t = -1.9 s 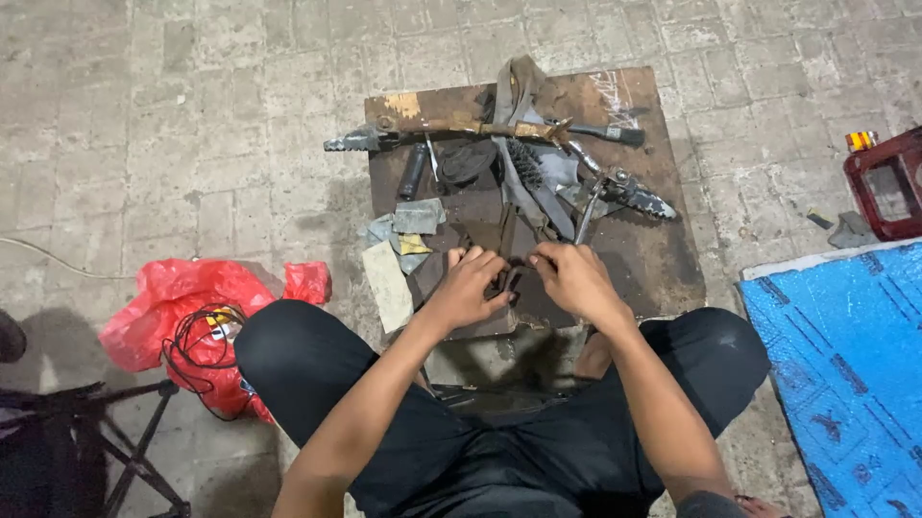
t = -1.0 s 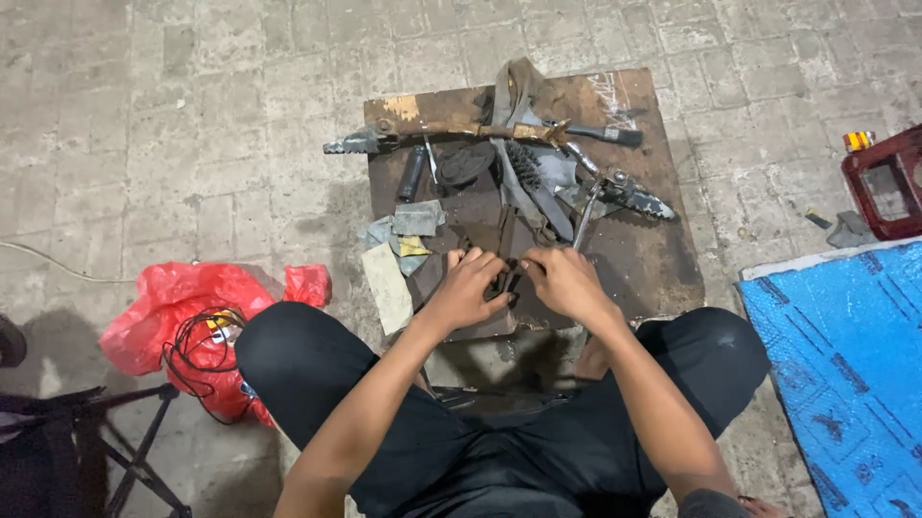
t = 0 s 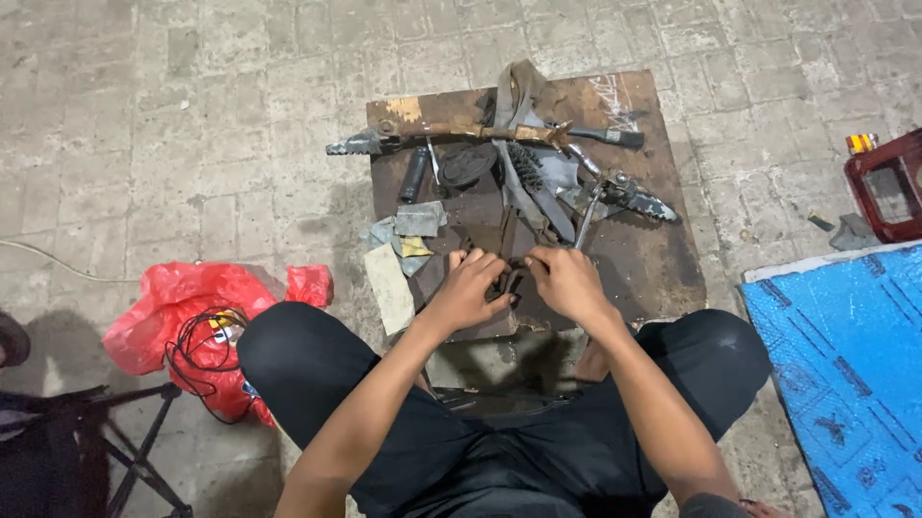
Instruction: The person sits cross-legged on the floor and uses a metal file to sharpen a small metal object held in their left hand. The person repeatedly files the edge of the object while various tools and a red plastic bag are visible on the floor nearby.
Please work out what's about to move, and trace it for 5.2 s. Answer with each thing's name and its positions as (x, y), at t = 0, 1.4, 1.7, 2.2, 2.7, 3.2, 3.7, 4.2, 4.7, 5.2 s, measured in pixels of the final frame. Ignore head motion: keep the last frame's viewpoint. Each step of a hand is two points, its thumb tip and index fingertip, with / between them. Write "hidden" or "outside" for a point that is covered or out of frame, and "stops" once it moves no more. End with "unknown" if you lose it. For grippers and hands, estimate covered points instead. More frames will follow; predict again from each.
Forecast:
right hand: (537, 263)/(527, 262) (532, 272)/(525, 273) (530, 271)/(524, 273) (532, 271)/(524, 273) (532, 275)/(523, 273) stops

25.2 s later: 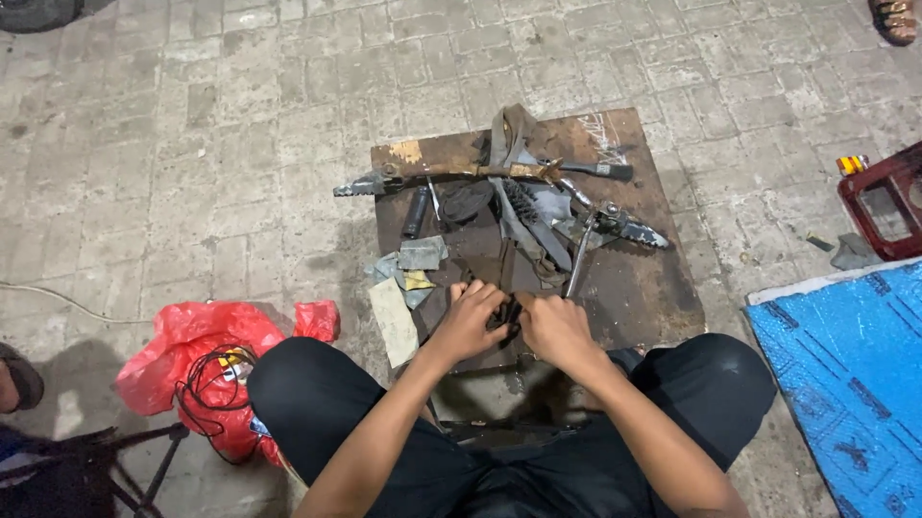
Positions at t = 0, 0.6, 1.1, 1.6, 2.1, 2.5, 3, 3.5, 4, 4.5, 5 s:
small dark metal part: (506, 315) (508, 318) (506, 315) (506, 319) (507, 317) (505, 315) (503, 313) (518, 305) (564, 305) (532, 313) (508, 314)
small metal file: (517, 301) (517, 302) (514, 301) (516, 302) (516, 302) (512, 299) (512, 298) (529, 290) (575, 290) (542, 298) (521, 300)
left hand: (505, 328)/(500, 311) (506, 332)/(501, 312) (507, 331)/(502, 309) (510, 331)/(500, 316) (510, 330)/(502, 312) (508, 326)/(497, 309) (505, 326)/(496, 309) (519, 317)/(512, 298) (563, 318)/(559, 293) (531, 324)/(524, 306) (507, 328)/(504, 308)
right hand: (528, 316)/(521, 306) (527, 320)/(525, 313) (528, 318)/(523, 310) (529, 311)/(522, 304) (533, 318)/(521, 306) (525, 312)/(518, 302) (523, 315)/(519, 303) (540, 305)/(536, 293) (589, 304)/(581, 292) (553, 317)/(550, 306) (534, 314)/(527, 299)

